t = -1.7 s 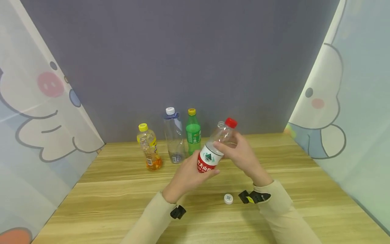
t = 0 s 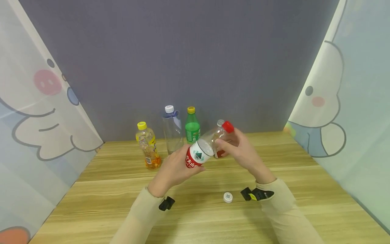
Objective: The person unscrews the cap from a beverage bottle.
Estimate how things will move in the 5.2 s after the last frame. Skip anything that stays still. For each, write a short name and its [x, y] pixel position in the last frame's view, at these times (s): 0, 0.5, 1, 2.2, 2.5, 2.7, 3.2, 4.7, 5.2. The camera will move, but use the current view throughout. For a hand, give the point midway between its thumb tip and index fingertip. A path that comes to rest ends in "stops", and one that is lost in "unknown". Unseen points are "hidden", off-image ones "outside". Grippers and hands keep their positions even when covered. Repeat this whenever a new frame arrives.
clear water bottle with red and white label: [203, 150] [202, 151] [203, 154] [200, 155] [200, 155] [200, 155] [199, 156] stops
red bottle cap: [228, 127] [227, 130] [232, 140] [230, 145] [230, 145] [229, 145] [227, 146] stops
left hand: [199, 161] [196, 162] [196, 165] [192, 165] [191, 165] [191, 166] [190, 167] [186, 165] [187, 165]
right hand: [217, 138] [227, 133] [233, 138] [227, 145] [227, 145] [227, 145] [224, 145] [222, 148] [224, 145]

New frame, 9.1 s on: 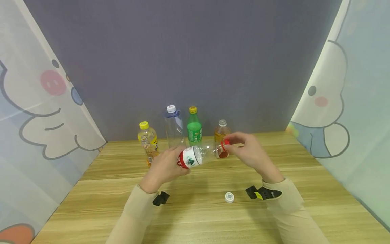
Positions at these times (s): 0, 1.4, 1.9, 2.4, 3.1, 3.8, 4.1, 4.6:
clear water bottle with red and white label: [195, 155] [196, 156] [195, 156] [196, 156] [196, 156] [196, 155] [195, 153] [192, 147]

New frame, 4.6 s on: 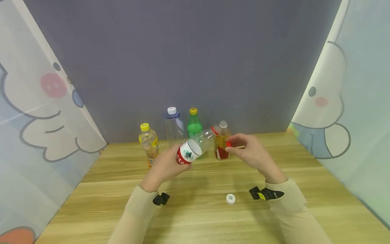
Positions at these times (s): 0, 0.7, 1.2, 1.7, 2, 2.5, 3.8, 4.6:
clear water bottle with red and white label: [193, 148] [194, 146] [194, 145] [193, 143] [193, 143] [193, 144] [213, 154] [217, 152]
red bottle cap: [229, 145] [231, 159] [238, 176] [240, 188] [241, 191] [242, 193] [244, 196] [244, 196]
left hand: [187, 161] [191, 156] [193, 154] [193, 153] [193, 153] [194, 153] [215, 166] [221, 163]
right hand: [227, 147] [230, 163] [237, 182] [239, 196] [241, 198] [243, 202] [239, 182] [239, 175]

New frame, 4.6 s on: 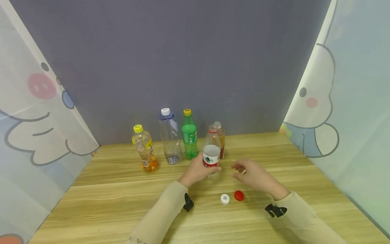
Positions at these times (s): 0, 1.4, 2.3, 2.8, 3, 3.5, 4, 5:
clear water bottle with red and white label: [211, 153] [219, 151] [219, 147] stops
left hand: [216, 164] [226, 165] [196, 162] [187, 156] stops
right hand: [233, 175] [222, 165] [204, 146] [196, 136] [194, 131] [188, 126] [188, 124] [188, 128]

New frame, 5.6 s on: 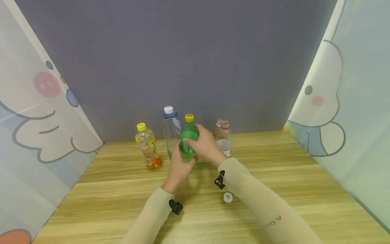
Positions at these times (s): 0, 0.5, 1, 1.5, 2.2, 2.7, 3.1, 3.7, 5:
green soda bottle: [190, 140] [191, 143] [198, 147] [199, 149] [199, 153] [200, 155] stops
yellow cap of the green soda bottle: [190, 118] [198, 121] [211, 126] [214, 130] [220, 141] [222, 143] stops
left hand: [189, 148] [190, 149] [198, 156] [199, 159] [195, 161] [196, 162] stops
right hand: [188, 132] [191, 138] [201, 143] [203, 145] [219, 137] [221, 142] stops

